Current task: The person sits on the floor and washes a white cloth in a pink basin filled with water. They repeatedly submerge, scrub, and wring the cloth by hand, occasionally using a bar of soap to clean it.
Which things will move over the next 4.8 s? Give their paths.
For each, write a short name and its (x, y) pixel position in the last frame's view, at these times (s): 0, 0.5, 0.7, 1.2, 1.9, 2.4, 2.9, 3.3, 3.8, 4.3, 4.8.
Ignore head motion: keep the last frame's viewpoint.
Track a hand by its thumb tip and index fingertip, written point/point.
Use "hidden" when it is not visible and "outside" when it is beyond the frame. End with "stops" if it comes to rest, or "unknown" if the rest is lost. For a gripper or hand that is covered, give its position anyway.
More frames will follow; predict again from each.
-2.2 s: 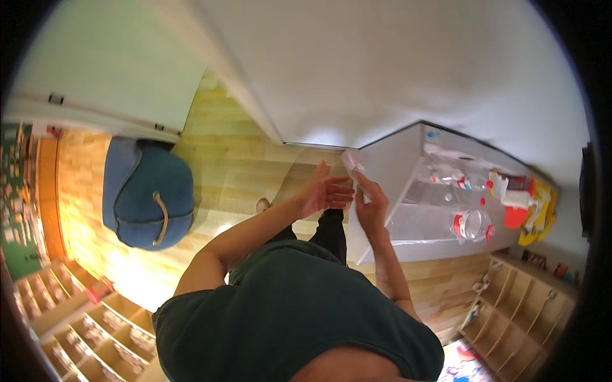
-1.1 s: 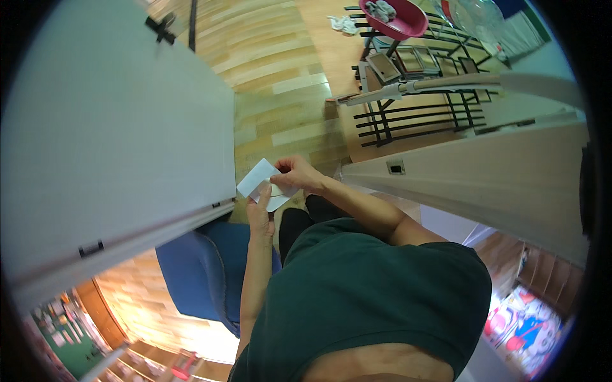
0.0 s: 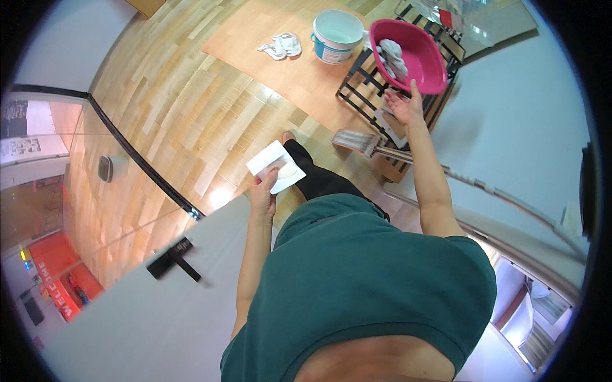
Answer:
folded white paper with soap bar: (276, 166) (224, 75) (223, 44) (198, 34) (204, 57) (203, 46) (252, 47) (254, 55) (253, 61) (252, 59) (262, 27)
pink plastic basin: (407, 56) (373, 27) (315, 21) (276, 34) (289, 41) stops
small grey-white washcloth: (391, 58) (357, 31) (303, 30) (268, 41) (292, 41) stops
left hand: (273, 171)/(271, 165) (224, 83)/(227, 82) (224, 52)/(228, 52) (196, 37)/(199, 38) (205, 53)/(206, 54) (205, 41)/(206, 44) (248, 56)/(251, 56) (253, 62)/(254, 65) (251, 66)/(252, 70) (250, 64)/(252, 66) (260, 26)/(262, 29)
right hand: (412, 81)/(394, 89) (364, 64)/(366, 63) (320, 52)/(321, 54) (274, 54)/(274, 56) (282, 56)/(282, 60) (189, 77)/(191, 76) (187, 68)/(182, 72) (225, 96)/(228, 96) (215, 89)/(219, 89) (183, 97)/(178, 108) (275, 33)/(272, 37)

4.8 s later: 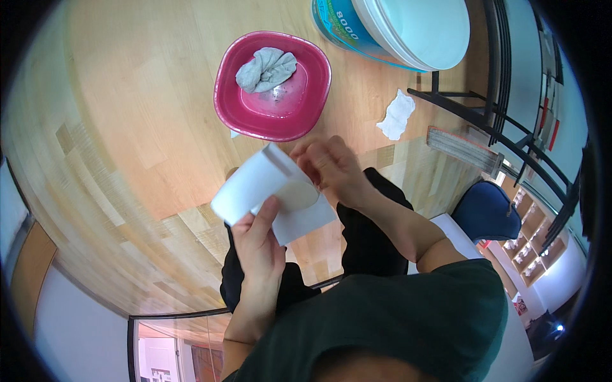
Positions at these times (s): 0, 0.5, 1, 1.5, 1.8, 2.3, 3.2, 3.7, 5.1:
folded white paper with soap bar: (273, 193) (277, 151) (370, 118) stops
pink plastic basin: (273, 86) (273, 86) (273, 86) (257, 73) (213, 57) (195, 50) (169, 68) stops
small grey-white washcloth: (266, 70) (266, 70) (266, 70) (250, 56) (202, 43) (185, 42) (160, 64) (162, 64) (157, 69)
white and blue bucket: (392, 31) (392, 31) (392, 31) (415, 19) (405, 21) (367, 11) (255, 25) (253, 17) (256, 0)
left hand: (268, 200)/(264, 182) (283, 177)/(236, 141) (219, 115)/(216, 122) (224, 111)/(224, 108) (189, 102)/(189, 97) (183, 88)/(183, 85) (175, 96)/(168, 93) (173, 96)/(169, 92) (171, 99)/(161, 95)
right hand: (306, 157)/(295, 157) (296, 142)/(287, 113) (380, 101)/(385, 99) (463, 16)/(448, 14) (464, 18)/(457, 16) outside outside outside outside

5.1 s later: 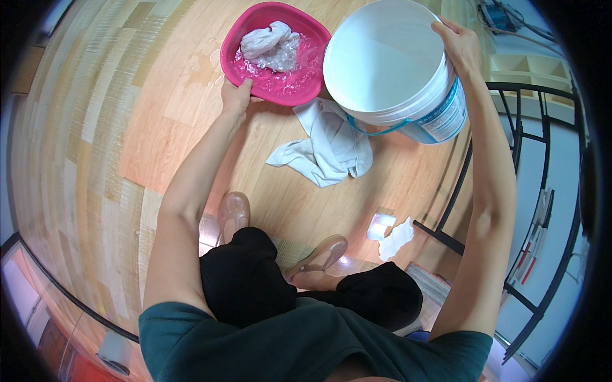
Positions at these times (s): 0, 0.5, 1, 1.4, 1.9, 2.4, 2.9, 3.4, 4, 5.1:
pink plastic basin: (276, 53) (277, 54) (302, 70) (329, 73) (331, 69) (336, 70) (336, 70) (336, 70) (336, 70) (328, 114)
small grey-white washcloth: (270, 46) (272, 45) (302, 62) (325, 65) (329, 59) (329, 62) (329, 62) (329, 62) (329, 62) (321, 105)
crumpled white towel: (325, 145) (325, 145) (325, 145) (325, 145) (325, 145) (324, 146) (214, 121) (180, 95) (208, 65) (236, 110)
white and blue bucket: (394, 71) (395, 72) (403, 78) (452, 105) (445, 144) (445, 151) stops
left hand: (250, 79)/(245, 70) (251, 78)/(248, 70) (275, 89)/(273, 82) (297, 86)/(296, 78) (304, 87)/(304, 82) (332, 173)/(350, 152) (200, 131)/(209, 121) (187, 88)/(154, 83) (213, 62)/(212, 47) (245, 103)/(249, 89)
right hand: (437, 26)/(440, 20) (436, 23)/(439, 17) (462, 46)/(464, 38) (511, 121)/(509, 117) (497, 180)/(488, 174) (355, 176)/(365, 162) (293, 163)/(290, 155) (294, 176)/(289, 172) (300, 164)/(295, 164) (335, 158)/(330, 156)

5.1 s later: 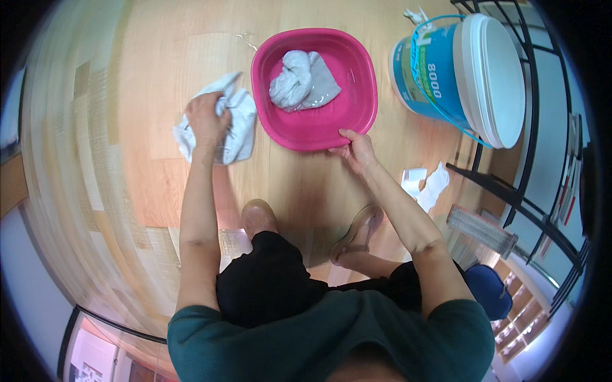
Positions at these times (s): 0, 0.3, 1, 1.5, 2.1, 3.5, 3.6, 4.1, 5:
pink plastic basin: (315, 89) (318, 109) stops
small grey-white washcloth: (303, 81) (315, 110) (310, 97) (313, 104) (312, 106) (316, 114) (320, 111) (307, 95) (369, 69)
left hand: (224, 110)/(222, 95) (289, 103)/(270, 90) (296, 111)/(300, 75) (300, 105)/(296, 81) (301, 67)/(315, 80) (310, 71)/(320, 86) (313, 74)/(321, 89) (288, 109)/(286, 98) (335, 98)/(333, 90)
right hand: (343, 129)/(337, 127) (333, 167)/(328, 173) (343, 110)/(342, 104) (328, 122)/(327, 93) (303, 119)/(311, 100) (308, 118)/(317, 105) (311, 111)/(318, 104) (332, 120)/(330, 97) (409, 55)/(405, 39)

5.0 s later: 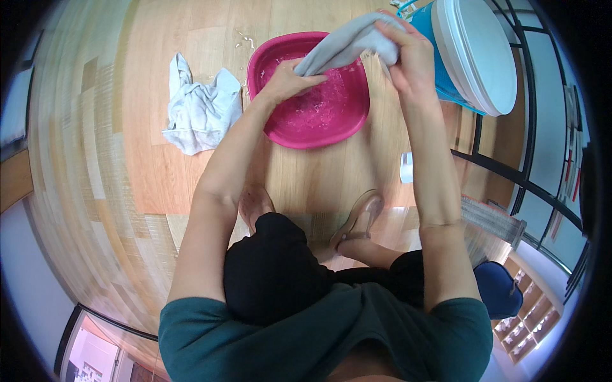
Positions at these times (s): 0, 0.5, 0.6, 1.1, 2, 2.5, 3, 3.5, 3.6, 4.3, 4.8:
small grey-white washcloth: (349, 43) (318, 75) (309, 76) (317, 87) (333, 83) (331, 95) (328, 84) (327, 79) (329, 79) (331, 58) (344, 63)
left hand: (322, 78)/(321, 72) (308, 61)/(326, 68) (308, 70)/(321, 76) (322, 110)/(325, 99) (344, 75)/(352, 90) (338, 96)/(349, 104) (336, 89)/(328, 86) (317, 82)/(315, 74) (315, 83)/(315, 74) (308, 69)/(298, 42) (330, 55)/(334, 47)
right hand: (382, 22)/(379, 11) (327, 93)/(329, 73) (347, 89)/(359, 58) (345, 78)/(318, 57) (384, 41)/(322, 45) (320, 41)/(292, 49) (344, 42)/(333, 51) (359, 66)/(348, 64) (354, 72)/(346, 68) (352, 44)/(351, 46) (367, 64)/(366, 35)

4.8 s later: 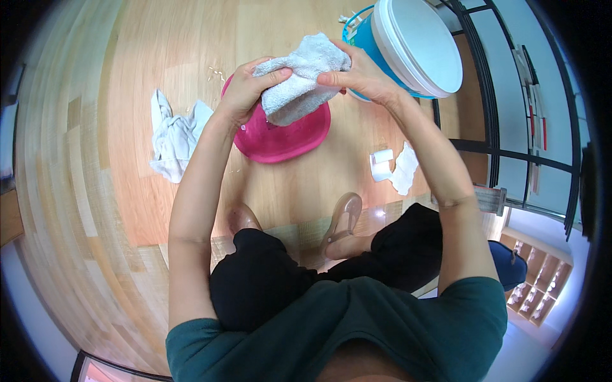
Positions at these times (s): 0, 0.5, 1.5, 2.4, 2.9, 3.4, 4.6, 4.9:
small grey-white washcloth: (301, 78) (314, 63) (383, 67) (367, 47) (349, 100) (350, 118) (481, 111) (478, 120)
left hand: (289, 74)/(292, 67) (249, 14)/(305, 23) (359, 40)/(343, 22) (334, 19)/(334, 33) (324, 124)/(321, 90) (337, 121)/(328, 79) (312, 129)/(314, 126) (234, 137)/(232, 143)
right hand: (318, 74)/(317, 52) (349, 58)/(319, 80) (424, 51)/(414, 69) (428, 63)/(401, 54) (370, 127)/(373, 100) (373, 123)/(374, 92) (477, 111)/(487, 112) (479, 115)/(490, 114)

